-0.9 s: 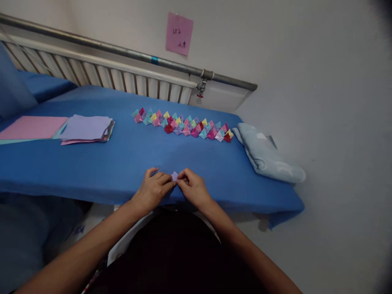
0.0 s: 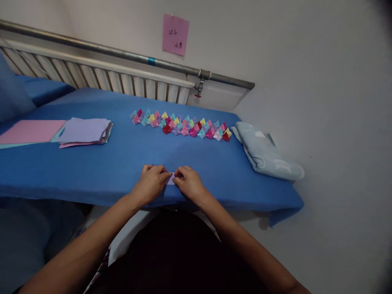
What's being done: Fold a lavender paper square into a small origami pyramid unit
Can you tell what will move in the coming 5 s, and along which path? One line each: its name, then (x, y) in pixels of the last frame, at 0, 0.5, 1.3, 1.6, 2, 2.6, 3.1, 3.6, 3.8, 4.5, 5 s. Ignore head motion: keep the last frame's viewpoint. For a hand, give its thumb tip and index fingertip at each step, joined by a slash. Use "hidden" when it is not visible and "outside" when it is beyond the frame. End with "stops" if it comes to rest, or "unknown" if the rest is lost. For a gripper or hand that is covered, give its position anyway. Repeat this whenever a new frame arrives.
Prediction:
folded lavender origami paper: (171, 179) (170, 179) (172, 178) (171, 179) (176, 176) (176, 179) (178, 181) (179, 180) (180, 180) (177, 163) (179, 168)
left hand: (166, 175)/(173, 175) (163, 175)/(171, 173) (159, 185)/(170, 182) (154, 186)/(167, 183) (166, 183)/(177, 179) (164, 184)/(176, 180) (175, 182)/(173, 182) (176, 180)/(175, 183) (175, 179)/(172, 183) (172, 166)/(174, 170) (175, 168)/(175, 164)
right hand: (175, 177)/(174, 178) (176, 177)/(174, 178) (172, 182)/(174, 177) (171, 183)/(173, 178) (175, 180)/(175, 176) (185, 182)/(187, 176) (196, 180)/(197, 174) (197, 180)/(197, 175) (197, 179)/(197, 175) (178, 173)/(179, 167) (187, 169)/(179, 163)

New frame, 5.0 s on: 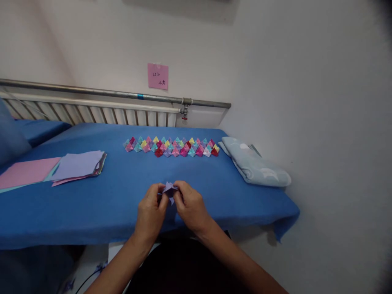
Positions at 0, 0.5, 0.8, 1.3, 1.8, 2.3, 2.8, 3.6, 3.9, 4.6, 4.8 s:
folded lavender origami paper: (170, 191) (169, 195) (168, 197) (169, 203) (171, 205) (172, 207) (174, 207) (169, 204) (168, 211) (165, 203) (166, 204)
left hand: (166, 192)/(166, 188) (167, 196)/(166, 191) (170, 199)/(164, 195) (171, 206)/(164, 191) (172, 208)/(168, 195) (177, 218)/(176, 219) (178, 219)/(175, 222) (168, 202)/(167, 212) (169, 203)/(170, 210) (165, 199)/(165, 201) (167, 201)/(167, 201)
right hand: (177, 191)/(170, 186) (180, 196)/(170, 193) (178, 204)/(169, 202) (171, 202)/(169, 202) (171, 204)/(170, 205) (173, 196)/(175, 205) (176, 192)/(177, 202) (173, 204)/(176, 213) (171, 209)/(176, 217) stops

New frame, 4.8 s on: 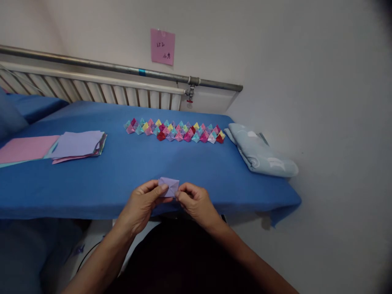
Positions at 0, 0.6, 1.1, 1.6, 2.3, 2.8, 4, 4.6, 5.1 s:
folded lavender origami paper: (169, 187) (168, 192) (170, 196) (172, 189) stops
left hand: (170, 184)/(170, 184) (166, 181)/(164, 186) (172, 182)/(168, 190) (165, 191)/(172, 192) (169, 192)/(172, 191) (166, 192)/(172, 193) (168, 191)/(171, 190) (167, 186)/(165, 189) (167, 184)/(164, 187)
right hand: (176, 192)/(179, 199) (171, 197)/(175, 205) (172, 190)/(172, 183) (177, 185)/(173, 187) (178, 191)/(174, 188) (179, 191)/(173, 190) (179, 189)/(176, 190) (179, 186)/(179, 190) (178, 184)/(179, 189)

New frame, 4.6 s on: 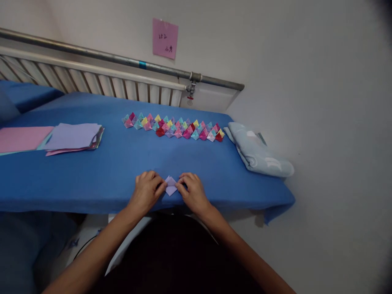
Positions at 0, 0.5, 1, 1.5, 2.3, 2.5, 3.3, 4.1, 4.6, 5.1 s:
folded lavender origami paper: (170, 185) (170, 185) (170, 186) (172, 188) (172, 177) (171, 180) (171, 188) stops
left hand: (165, 182)/(163, 185) (165, 180)/(162, 183) (164, 181)/(158, 184) (166, 182)/(177, 183) (174, 183)/(168, 181) (170, 180)/(170, 179) (165, 192)/(170, 190) (164, 185)/(163, 189) (166, 182)/(162, 188) (163, 184)/(163, 183)
right hand: (177, 182)/(177, 186) (176, 181)/(177, 186) (179, 182)/(180, 183) (183, 181)/(184, 179) (174, 182)/(174, 178) (176, 182)/(175, 181) (177, 195)/(172, 193) (177, 186)/(178, 191) (178, 186)/(179, 191) (178, 186)/(181, 189)

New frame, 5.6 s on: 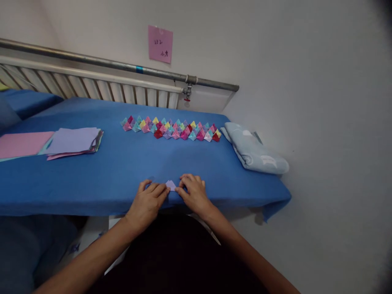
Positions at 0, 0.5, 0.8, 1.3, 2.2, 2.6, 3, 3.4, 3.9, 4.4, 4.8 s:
folded lavender origami paper: (171, 186) (173, 187) (174, 182) (175, 175) (170, 176) (168, 175) (169, 180) (171, 182) (172, 191) (168, 187) (167, 189)
left hand: (159, 194)/(172, 189) (170, 188)/(170, 189) (170, 182)/(170, 185) (171, 179)/(173, 182) (167, 175)/(169, 175) (169, 180)/(163, 174) (171, 186)/(166, 177) (170, 187)/(168, 198) (171, 189)/(168, 202) (170, 184)/(166, 193) (160, 189)/(167, 190)
right hand: (177, 186)/(180, 189) (183, 185)/(185, 184) (186, 183)/(187, 183) (174, 177)/(175, 178) (175, 177)/(170, 173) (175, 181)/(171, 179) (171, 180)/(170, 183) (172, 182)/(171, 185) (173, 182)/(172, 190) (172, 194)/(167, 190) (169, 196)/(165, 190)

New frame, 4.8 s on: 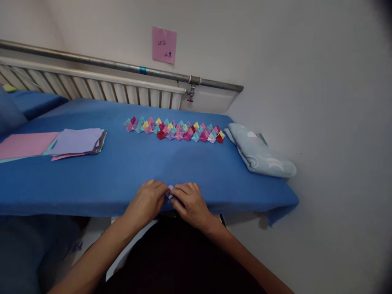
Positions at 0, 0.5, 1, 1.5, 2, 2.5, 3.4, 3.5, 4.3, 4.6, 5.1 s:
left hand: (162, 192)/(169, 192) (164, 197)/(168, 193) (166, 194)/(167, 193) (167, 191)/(165, 192) (167, 188)/(163, 193) (168, 188)/(163, 192) (165, 189)/(157, 189) (164, 189)/(157, 189) (167, 193)/(169, 188) (172, 191)/(165, 186) (171, 189)/(168, 187)
right hand: (172, 200)/(167, 193) (172, 196)/(169, 194) (173, 194)/(171, 194) (173, 192)/(173, 194) (175, 188)/(175, 194) (175, 188)/(177, 194) (176, 190)/(177, 190) (175, 190)/(177, 190) (178, 190)/(181, 186) (172, 187)/(170, 188) (173, 190)/(176, 188)

